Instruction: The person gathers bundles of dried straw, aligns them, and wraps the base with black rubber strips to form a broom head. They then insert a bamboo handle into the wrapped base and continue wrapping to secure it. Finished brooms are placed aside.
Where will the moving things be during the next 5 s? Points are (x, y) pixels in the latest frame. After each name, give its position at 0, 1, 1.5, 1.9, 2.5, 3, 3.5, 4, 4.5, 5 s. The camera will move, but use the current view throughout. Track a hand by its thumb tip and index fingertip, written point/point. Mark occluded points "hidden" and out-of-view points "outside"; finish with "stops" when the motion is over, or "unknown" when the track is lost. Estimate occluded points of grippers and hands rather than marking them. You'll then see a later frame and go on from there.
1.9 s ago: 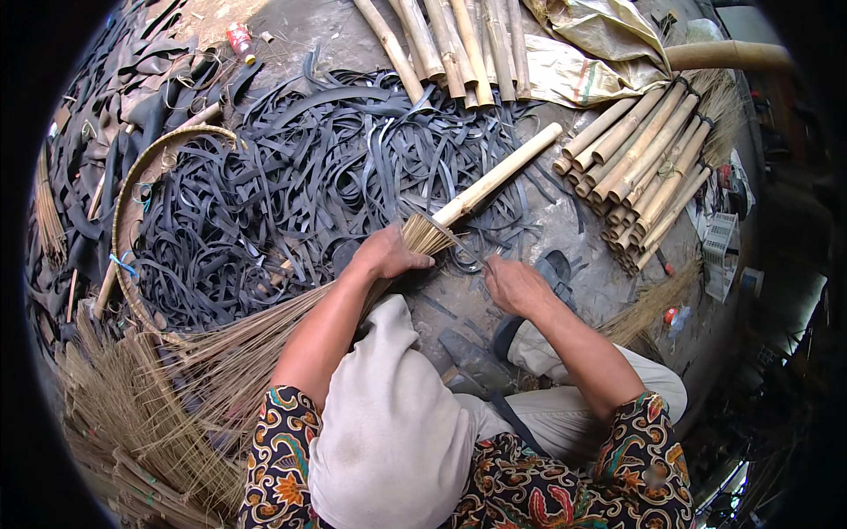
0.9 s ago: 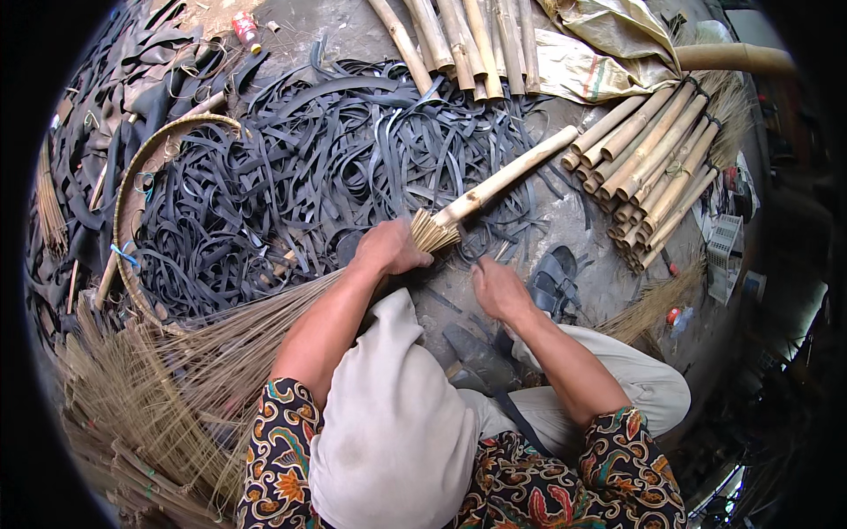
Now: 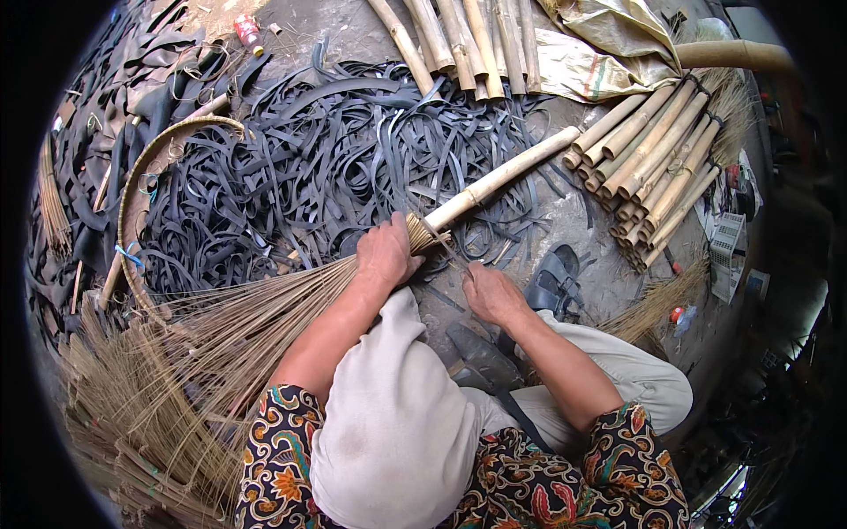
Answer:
long knife with red and white handle: (450, 251) (449, 256) (459, 254) (463, 254) (475, 247) (469, 248) (460, 247) (449, 248) stops
left hand: (422, 261)/(394, 228) (430, 261)/(406, 236) (435, 258)/(418, 235) (431, 262)/(410, 241) (438, 257)/(416, 237) (430, 259)/(409, 240) (427, 263)/(410, 241) (420, 264)/(405, 244) (415, 264)/(397, 243) (417, 262)/(396, 238)

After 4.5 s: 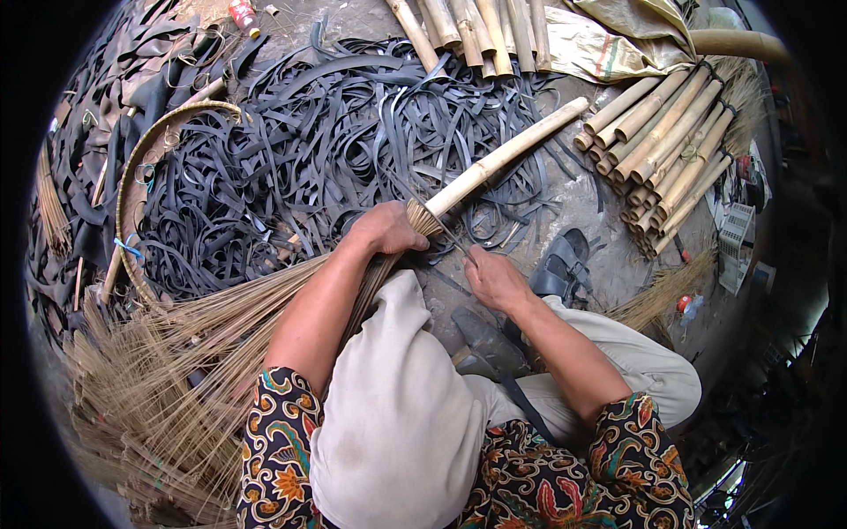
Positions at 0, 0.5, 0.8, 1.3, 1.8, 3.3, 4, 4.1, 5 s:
long knife with red and white handle: (447, 231) (450, 234) (448, 232) (441, 234) (521, 213) (535, 211) stops
left hand: (419, 246)/(401, 225) (421, 244)/(400, 220) (425, 242)/(400, 217) (426, 244)/(398, 228) (435, 235)/(413, 226) (422, 244)/(403, 230) (412, 239)/(403, 227) (412, 238)/(403, 226) (419, 240)/(404, 222)
right hand: (467, 260)/(476, 262) (466, 257)/(476, 259) (465, 258)/(474, 259) (457, 257)/(465, 258) (494, 240)/(505, 234) (435, 227)/(422, 207) (423, 180)/(420, 167) (416, 155)/(424, 151) (428, 116)/(432, 120)

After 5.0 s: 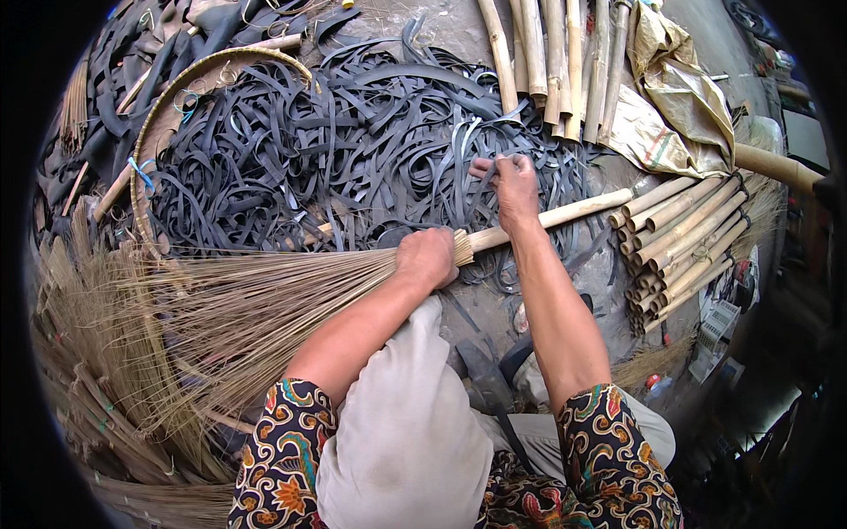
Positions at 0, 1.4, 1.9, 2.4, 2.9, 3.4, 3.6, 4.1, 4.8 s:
straw broom with bamboo handle: (457, 247) (451, 244) (450, 287) (462, 245) (457, 241) (454, 244) (448, 236) (455, 240) (459, 245)
black rubber strip: (491, 176) (456, 252) (433, 289) (461, 242) (464, 250) (460, 241) (455, 234) (461, 240) (463, 242)
left hand: (450, 268)/(439, 246) (443, 270)/(436, 237) (449, 322)/(453, 299) (459, 274)/(439, 241) (462, 270)/(446, 238) (456, 271)/(444, 247) (441, 268)/(423, 233) (448, 279)/(434, 227) (458, 282)/(435, 234)
right hand: (497, 155)/(498, 159) (465, 271)/(454, 277) (457, 268)/(462, 268) (485, 226)/(491, 231) (481, 249)/(470, 262) (471, 249)/(461, 264) (466, 243)/(457, 260) (470, 250)/(458, 263) (473, 245)/(459, 260)

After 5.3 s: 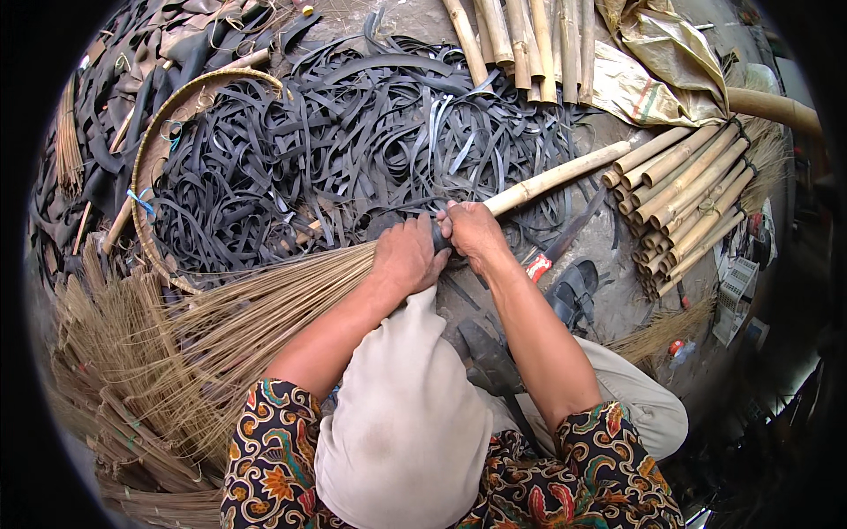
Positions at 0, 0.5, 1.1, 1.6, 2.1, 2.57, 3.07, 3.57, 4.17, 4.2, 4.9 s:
straw broom with bamboo handle: (443, 231) (446, 221) (447, 213) (453, 220) (450, 216) (447, 207) (455, 223) (452, 221) stops
left hand: (446, 261)/(420, 230) (436, 259)/(426, 236) (430, 245)/(414, 215) (445, 251)/(427, 201) (452, 235)/(425, 214) (455, 213)/(433, 204) (466, 240)/(444, 232) (464, 241)/(436, 227) (452, 225)/(431, 227) (452, 225)/(430, 226) (449, 244)/(427, 213)
right hand: (448, 201)/(437, 216) (472, 251)/(464, 264) (459, 227)/(452, 240) (460, 223)/(458, 241) (464, 229)/(450, 238) (502, 297)/(494, 309) (490, 239)/(492, 236) (458, 199)/(459, 194) (452, 240)/(462, 240) (452, 240)/(462, 240) (518, 242)/(540, 237)

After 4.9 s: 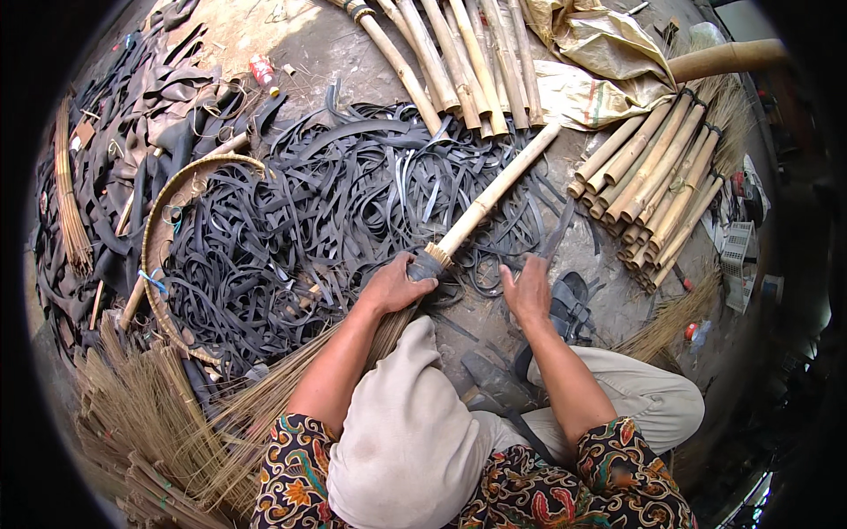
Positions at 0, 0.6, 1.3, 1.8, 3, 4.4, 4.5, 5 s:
long knife with red and white handle: (547, 251) (544, 262) (484, 273) (468, 279) (465, 280) (457, 283) (479, 268) (466, 272)
left hand: (435, 286)/(412, 261) (439, 292)/(414, 261) (433, 291)/(411, 262) (425, 291)/(405, 263) (419, 296)/(402, 265) (421, 289)/(397, 262) stops
right hand: (501, 271)/(521, 262) (524, 282)/(528, 285) (489, 291)/(497, 298) (482, 297)/(487, 300) stops

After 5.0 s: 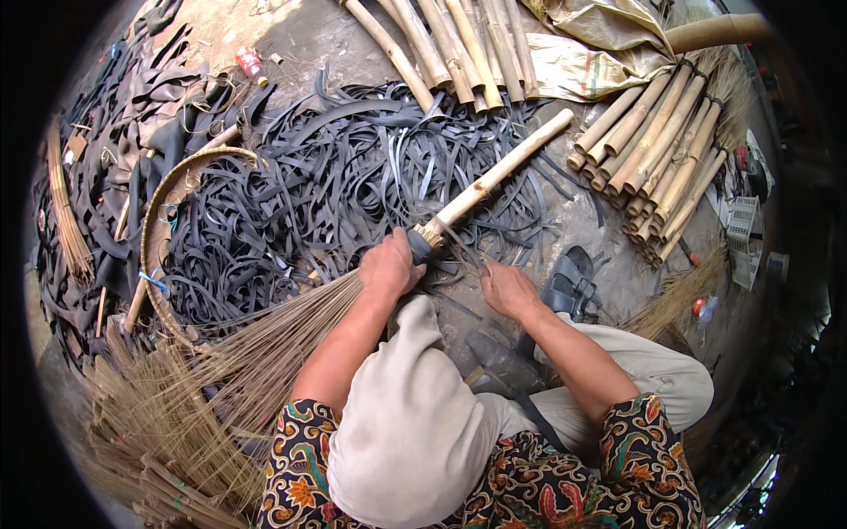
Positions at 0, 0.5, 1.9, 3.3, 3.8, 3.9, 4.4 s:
long knife with red and white handle: (466, 250) (459, 251) (465, 257) (460, 260) (467, 260) (474, 251) (515, 233)
left hand: (421, 269)/(397, 242) (421, 266)/(395, 240) (424, 268)/(397, 244) (429, 269)/(401, 244) (426, 271)/(398, 242) (427, 273)/(399, 245) (415, 289)/(385, 246)
right hand: (481, 277)/(487, 280) (477, 273)/(484, 278) (478, 274)/(485, 278) (476, 282)/(482, 283) (480, 279)/(486, 279) (479, 276)/(484, 277) (500, 255)/(504, 250)

